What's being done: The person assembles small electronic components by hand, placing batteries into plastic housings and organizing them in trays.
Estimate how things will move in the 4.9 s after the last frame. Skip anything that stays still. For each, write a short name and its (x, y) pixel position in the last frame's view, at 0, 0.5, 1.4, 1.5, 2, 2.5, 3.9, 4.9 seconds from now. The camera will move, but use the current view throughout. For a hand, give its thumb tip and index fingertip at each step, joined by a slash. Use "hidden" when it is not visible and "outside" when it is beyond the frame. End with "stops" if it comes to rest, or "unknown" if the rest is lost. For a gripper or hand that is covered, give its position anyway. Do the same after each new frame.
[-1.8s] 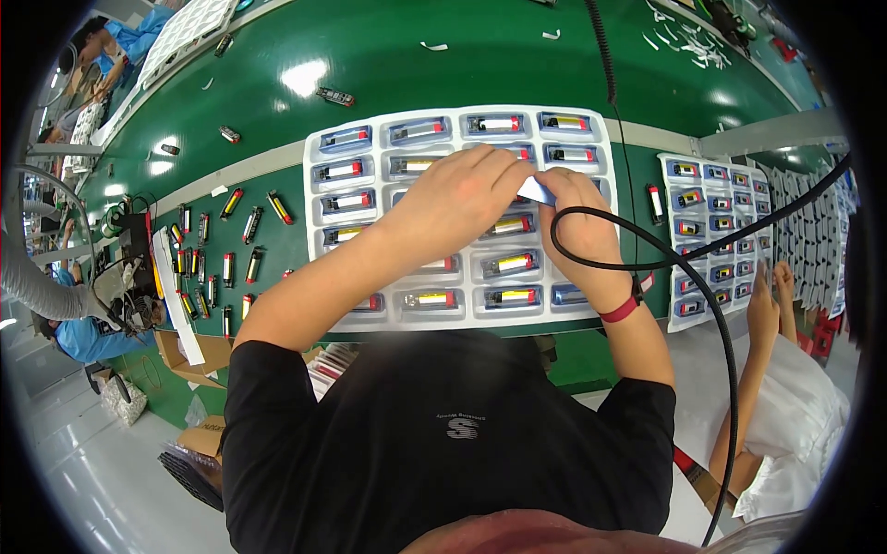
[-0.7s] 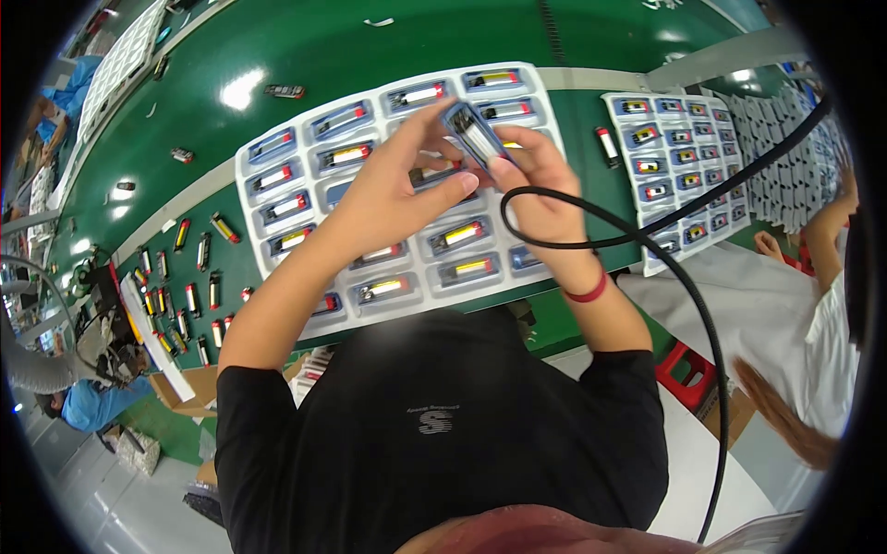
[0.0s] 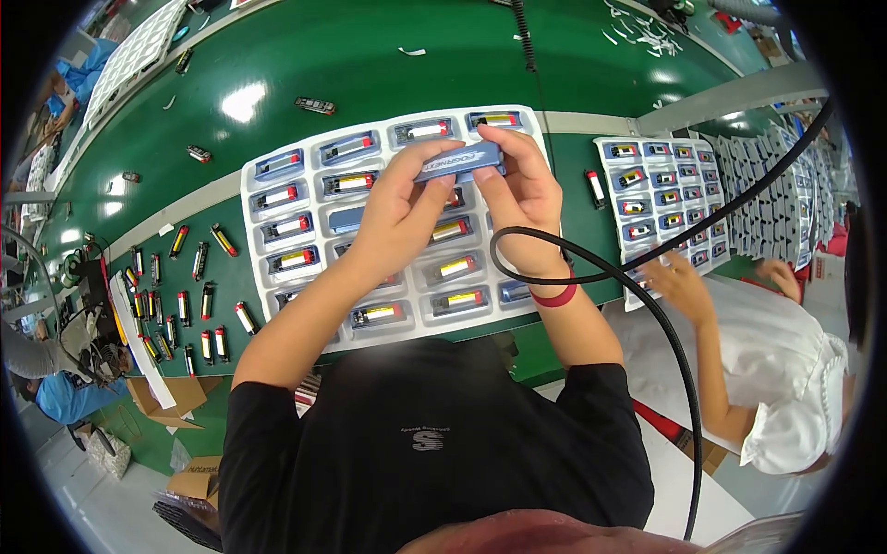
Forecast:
blue plastic housing: (459, 162) (500, 175) hidden hidden hidden hidden hidden hidden
blue plastic housing: (516, 291) (516, 291) (516, 291) (516, 291) (516, 291) (516, 291) (434, 154) (482, 231)
small battery with red cap: hidden hidden (500, 195) (508, 192) (516, 206) (555, 202) (431, 154) hidden
left hand: (452, 183)/(458, 148) (481, 204)/(490, 151) (490, 193)/(505, 181) (488, 196)/(503, 182) (491, 220)/(499, 202) (518, 242)/(523, 228) (430, 171)/(436, 134) (452, 243)/(477, 221)
right hand: (477, 172)/(482, 132) (519, 189)/(524, 152) (514, 201)/(513, 175) (527, 194)/(524, 179) (540, 200)/(535, 192) (566, 216)/(573, 204) (459, 154)/(461, 139) (508, 249)/(500, 224)

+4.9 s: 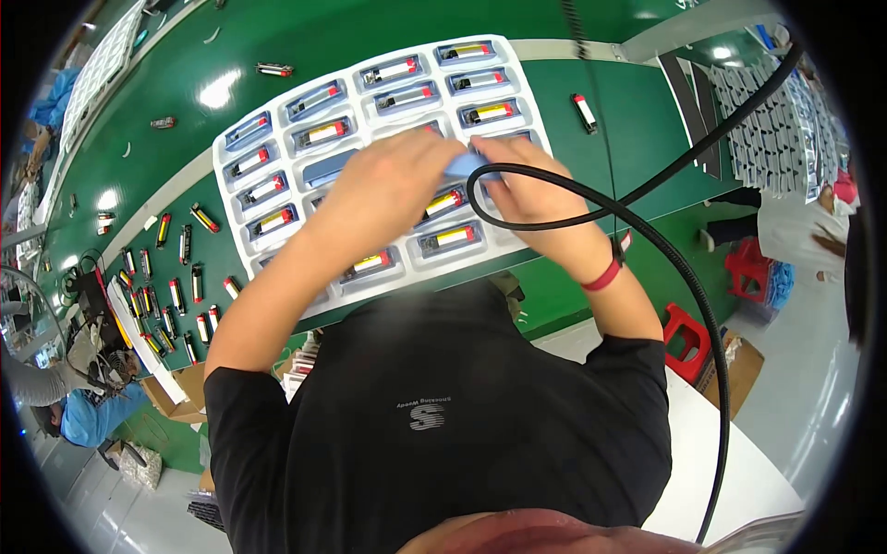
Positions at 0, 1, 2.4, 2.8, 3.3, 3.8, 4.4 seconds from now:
blue plastic housing: (467, 165) (475, 186) (482, 172) (499, 186) (509, 222) (522, 220) (522, 220)
small battery with red cap: (585, 114) (585, 114) (585, 114) (585, 114) (585, 114) (582, 107) (314, 71)
small battery with red cap: (274, 69) (274, 69) (274, 69) (274, 69) (274, 69) (373, 27) (174, 277)
left hand: (431, 176)/(454, 147) (468, 209)/(475, 169) (432, 174)/(475, 129) (454, 187)/(492, 144) (234, 235)/(213, 213) (368, 33)/(386, 7) (198, 271)/(195, 258)
right hand: (495, 177)/(481, 149) (498, 210)/(486, 177) (473, 184)/(499, 137) (484, 189)/(516, 151) (529, 230)/(513, 221) (583, 108)/(581, 86) (321, 74)/(293, 69)

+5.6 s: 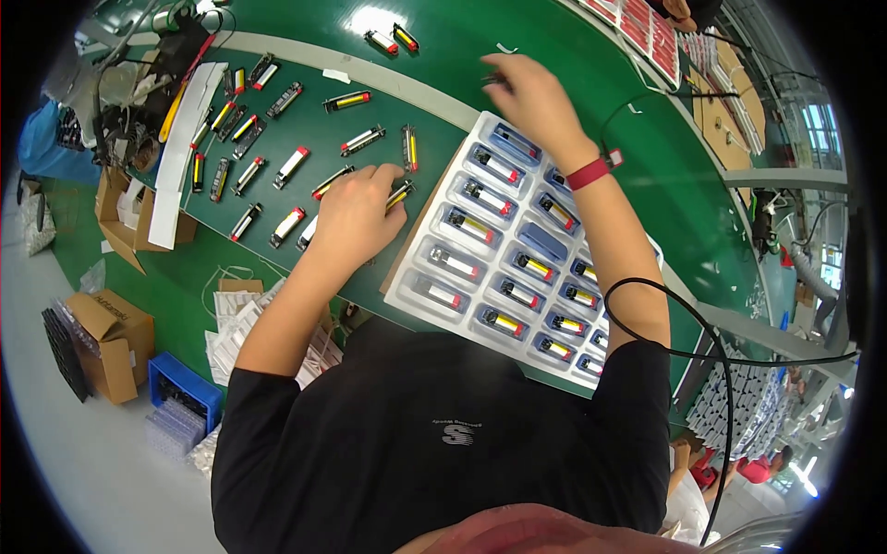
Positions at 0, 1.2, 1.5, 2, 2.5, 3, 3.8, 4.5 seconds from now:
white tray of blue housings: (524, 256) (524, 256) (524, 256) (524, 256) (524, 256) (550, 263) (633, 337) (615, 386)
brown cardboard sheet: (403, 252) (403, 252) (403, 252) (403, 252) hidden hidden (567, 272) (576, 365)
small battery with red cap: (398, 195) (336, 183) (336, 183) (336, 183) hidden hidden hidden hidden
small dark battery: (495, 80) (407, 157) (407, 157) (407, 157) hidden hidden hidden hidden
small battery with red cap: (381, 42) (412, 46) (407, 48) (342, 120) hidden hidden hidden hidden
small battery with red cap: (405, 37) hidden hidden (344, 85) (520, 137) hidden hidden hidden
small battery with red cap: (346, 100) (346, 100) (344, 99) (297, 114) (357, 117) hidden hidden hidden
small battery with red cap: hidden hidden hidden hidden hidden (633, 325) (675, 387) (532, 189)
left hand: (399, 203)/(394, 181) (313, 124)/(319, 110) (336, 109)/(339, 95) (308, 119)/(303, 104) (362, 129)/(381, 73) (465, 232)/(477, 183) (607, 354)/(628, 309) (538, 383)/(548, 366)
right hand: (495, 86)/(490, 60) (417, 52)/(426, 41) (417, 52)/(420, 44) (386, 91)/(373, 87) (391, 143)/(399, 107) (633, 337)/(638, 326) (679, 397)/(681, 393) (559, 199)/(553, 181)

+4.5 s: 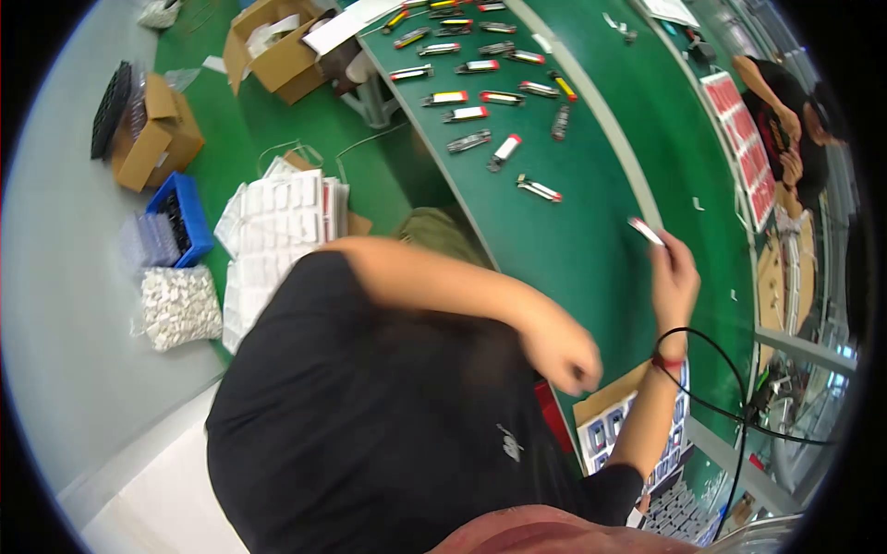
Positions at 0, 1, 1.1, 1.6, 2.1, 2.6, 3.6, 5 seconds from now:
white tie strap: hidden (320, 244) (320, 250) (302, 249) (302, 263) (326, 238) (340, 273) (329, 283)
left hand: (571, 393)/(580, 386) (336, 265)/(328, 259) (331, 271)/(325, 268) (311, 274)/(311, 267) (288, 285)/(296, 278) (315, 255)/(308, 243) (233, 269)/(235, 273) (247, 304)/(250, 311)
right hand: (662, 250)/(662, 236) (332, 211)/(334, 209) (335, 234)/(340, 232) (301, 240)/(300, 245) (315, 218)/(320, 205) (329, 230)/(338, 210) (363, 236)/(370, 245) (331, 285)/(332, 281)

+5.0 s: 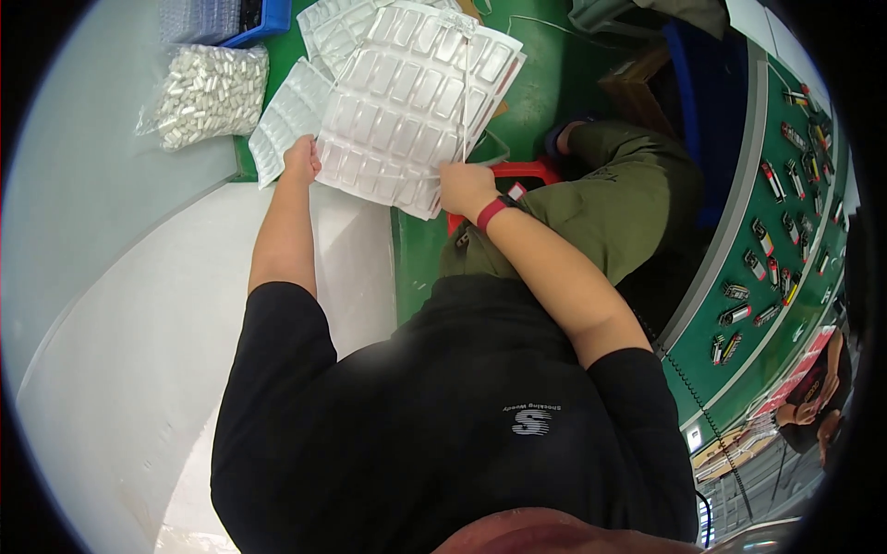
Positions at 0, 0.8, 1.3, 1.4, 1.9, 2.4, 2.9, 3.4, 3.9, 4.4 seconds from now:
empty white plastic tray: (416, 108) (420, 88) (421, 84) (427, 86) (427, 98) (440, 108) (414, 96) (402, 90) (408, 85) (415, 88)
white tie strap: (441, 173) (442, 174) (441, 183) (438, 187) (430, 191) (418, 222) (428, 224) (435, 230) (440, 222) (483, 195)
left hand: (315, 134)/(316, 145) (351, 6)/(357, 5) (324, 149)/(327, 150) (328, 161)/(332, 161) (355, 206)/(353, 195) (433, 220)/(437, 217) (414, 214)/(422, 212) (431, 225)/(434, 219) (425, 210)/(428, 208) (438, 209)/(443, 208)
right hand: (451, 188)/(452, 180) (515, 73)/(541, 60) (510, 41)/(529, 31) (514, 54)/(539, 45) (516, 73)/(529, 73) (528, 77)/(529, 76) (524, 79)/(517, 88) (523, 70)/(506, 79) (525, 79)/(509, 88) (527, 78)/(509, 87)

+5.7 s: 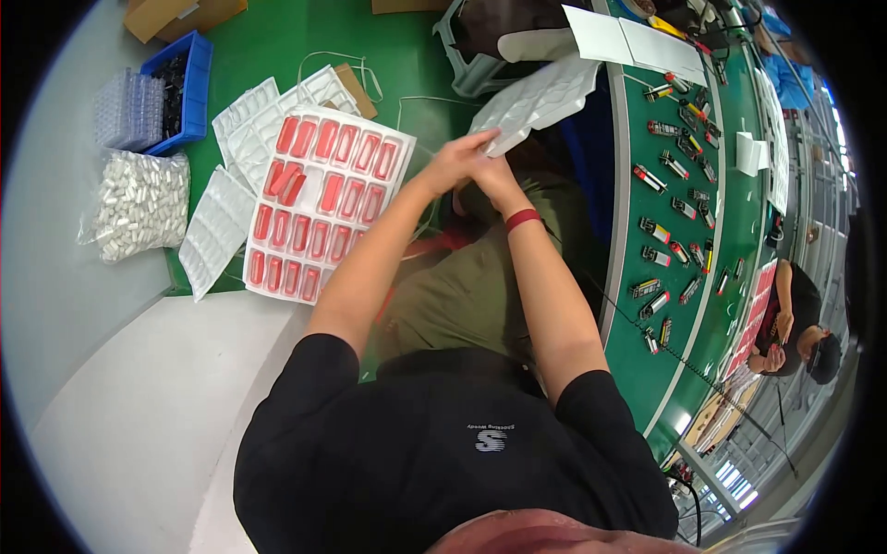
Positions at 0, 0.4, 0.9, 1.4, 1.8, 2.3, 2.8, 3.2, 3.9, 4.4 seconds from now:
empty white plastic tray: (538, 104) (520, 109) (579, 88) (269, 102) (223, 142) (223, 142) (223, 142) (223, 142) (223, 142) hidden
stack of white trays of red housings: (326, 205) (326, 205) (326, 205) (326, 205) (326, 199) (322, 200) (322, 199) (326, 202) (355, 133) (348, 120)
left hand: (491, 152)/(491, 120) (457, 154)/(462, 152) (458, 172)/(462, 176) (374, 225)/(382, 223) (247, 169)/(262, 177) (265, 176)/(275, 187) (262, 178)/(269, 190) (250, 187)/(257, 197) (283, 71)/(289, 99) (260, 8)/(271, 40)
right hand: (474, 147)/(489, 127) (499, 158)/(497, 153) (523, 158)/(522, 151) (288, 77)/(298, 68) (398, 180)/(422, 188) (367, 194)/(376, 199) (361, 204)/(386, 198) (361, 200)/(385, 189) (409, 118)/(421, 120) (462, 42)/(452, 45)

